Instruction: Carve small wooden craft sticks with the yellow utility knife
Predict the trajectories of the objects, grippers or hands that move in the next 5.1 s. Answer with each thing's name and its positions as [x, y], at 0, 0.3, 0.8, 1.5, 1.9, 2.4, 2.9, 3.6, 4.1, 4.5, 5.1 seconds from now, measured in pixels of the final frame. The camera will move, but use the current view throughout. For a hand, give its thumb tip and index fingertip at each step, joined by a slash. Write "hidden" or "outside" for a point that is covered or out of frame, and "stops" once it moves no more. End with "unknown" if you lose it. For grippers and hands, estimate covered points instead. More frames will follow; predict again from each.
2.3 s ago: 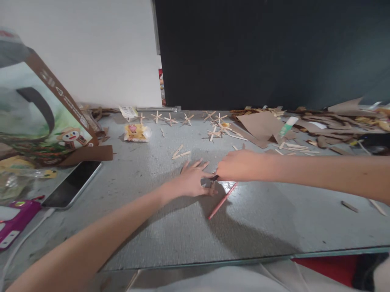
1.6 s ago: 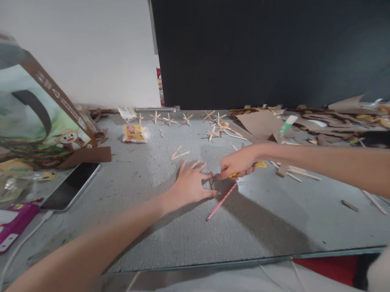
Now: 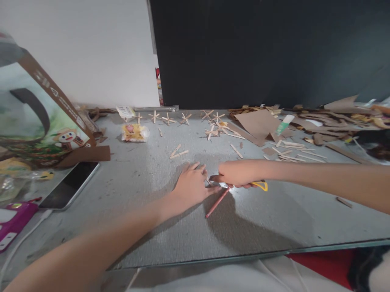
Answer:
yellow utility knife: [240, 182] [239, 180] [245, 175] [227, 154] [223, 157] [221, 162] [217, 168] [218, 165] [216, 164] [216, 163] [231, 150]
small wooden craft stick: [209, 182] [208, 181] [209, 181] [201, 173] [200, 178] [195, 156] [200, 154] [204, 157] [201, 157] [202, 156] [202, 172]
left hand: [223, 189]/[209, 180] [222, 190]/[209, 180] [220, 188]/[210, 179] [197, 174]/[192, 176] [190, 177]/[191, 181] [196, 163]/[193, 169] [203, 158]/[200, 169] [208, 162]/[202, 176] [206, 162]/[201, 175] [205, 162]/[200, 176] [199, 173]/[192, 186]
right hand: [217, 182]/[230, 187] [212, 181]/[232, 184] [216, 174]/[236, 179] [221, 153]/[223, 160] [221, 157]/[214, 154] [219, 164]/[212, 156] [217, 169]/[204, 160] [218, 167]/[205, 160] [215, 165]/[206, 165] [216, 165]/[207, 164] [229, 153]/[225, 150]

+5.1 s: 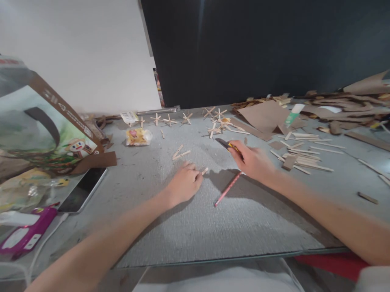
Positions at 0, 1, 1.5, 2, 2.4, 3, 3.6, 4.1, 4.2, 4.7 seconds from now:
yellow utility knife: [233, 148] [226, 159] [221, 171] [219, 173] [217, 173] [220, 171] [216, 173] stops
left hand: [201, 173]/[195, 186] [207, 184]/[200, 176] [211, 185]/[207, 177] [211, 188]/[207, 174] [211, 188]/[207, 176] stops
right hand: [231, 151]/[227, 148] [227, 160]/[220, 157] [224, 170]/[218, 170] [224, 173]/[214, 170] [225, 175]/[215, 171] [225, 175]/[218, 169] [222, 176]/[215, 171] [222, 175]/[216, 172] [223, 176]/[217, 173] [225, 177]/[217, 174]

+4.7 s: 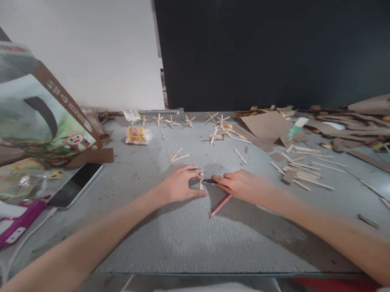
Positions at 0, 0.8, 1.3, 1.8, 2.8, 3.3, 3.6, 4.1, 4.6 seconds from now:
left hand: [205, 196]/[203, 184] [206, 196]/[203, 183] [206, 196]/[203, 184] [206, 196]/[204, 184] [207, 197]/[204, 184] [210, 196]/[204, 185] [202, 195]/[208, 184] [203, 194]/[209, 172] [203, 189]/[211, 169]
right hand: [222, 186]/[214, 181] [219, 185]/[213, 178] [220, 185]/[214, 180] [219, 185]/[213, 178] [222, 184]/[214, 180] [233, 184]/[216, 181] [228, 185]/[214, 180] [219, 185]/[219, 184] [216, 184]/[220, 184]

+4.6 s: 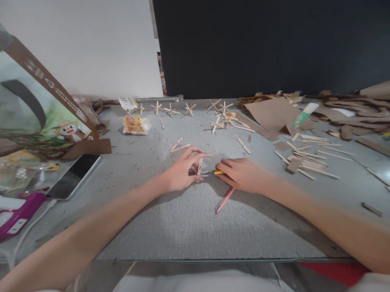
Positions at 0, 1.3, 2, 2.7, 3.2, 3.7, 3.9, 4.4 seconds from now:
yellow utility knife: [219, 173] [216, 159] [217, 161] [220, 162] stops
small wooden craft stick: [200, 167] [202, 153] [204, 153] [206, 154] [210, 156] [210, 157] stops
left hand: [203, 179]/[212, 158] [207, 162]/[203, 171] [207, 162]/[202, 174] [206, 162]/[207, 170] [208, 165]/[211, 173] [208, 165]/[210, 174] [208, 165]/[210, 174] [208, 166]/[206, 177]
right hand: [217, 174]/[221, 173] [217, 161]/[205, 156] [217, 161]/[205, 158] [222, 163]/[208, 159] [223, 164]/[209, 159] [224, 164]/[209, 159] [223, 164]/[209, 159] [221, 166]/[207, 161]

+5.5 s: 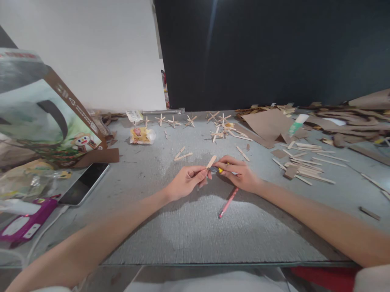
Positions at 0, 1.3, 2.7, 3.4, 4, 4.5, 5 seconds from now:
yellow utility knife: [221, 170] [220, 170] [231, 168] [239, 195] [234, 199] [231, 200] [228, 170]
small wooden craft stick: [211, 163] [209, 161] [216, 169] [212, 174] [209, 171] [207, 170] [216, 175]
left hand: [210, 170]/[209, 181] [210, 171]/[210, 179] [217, 179]/[213, 187] [215, 174]/[210, 174] [216, 178]/[212, 173] [218, 180]/[213, 177] [219, 182]/[215, 167]
right hand: [222, 171]/[209, 167] [220, 171]/[209, 166] [212, 172]/[220, 180] [227, 183]/[218, 182] [225, 185]/[218, 190] [221, 188]/[217, 190] [210, 182]/[214, 185]

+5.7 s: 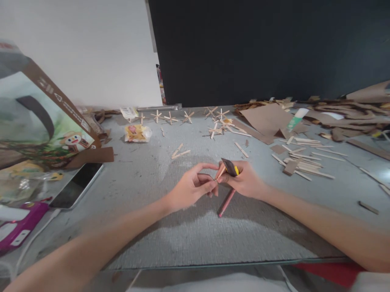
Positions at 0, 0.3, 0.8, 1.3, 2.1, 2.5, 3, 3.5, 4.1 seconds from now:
yellow utility knife: [233, 169] [229, 163] [222, 168] [222, 167] [223, 169] [224, 170] [220, 170] stops
small wooden craft stick: [220, 174] [209, 161] [202, 155] [202, 155] [206, 158] [205, 158] [205, 160] [205, 163] [198, 160]
left hand: [221, 183]/[219, 172] [213, 172]/[208, 167] [203, 165]/[201, 165] [203, 165]/[200, 166] [200, 163]/[201, 165] [199, 163]/[201, 164] [198, 163]/[201, 167] [198, 165]/[201, 168] [200, 159]/[193, 164]
right hand: [214, 179]/[220, 183] [219, 164]/[218, 162] [222, 170]/[217, 166] [221, 170]/[217, 167] [221, 170]/[216, 166] [221, 171]/[214, 166] [221, 172]/[213, 169] [220, 174]/[214, 169] [219, 169]/[212, 163]

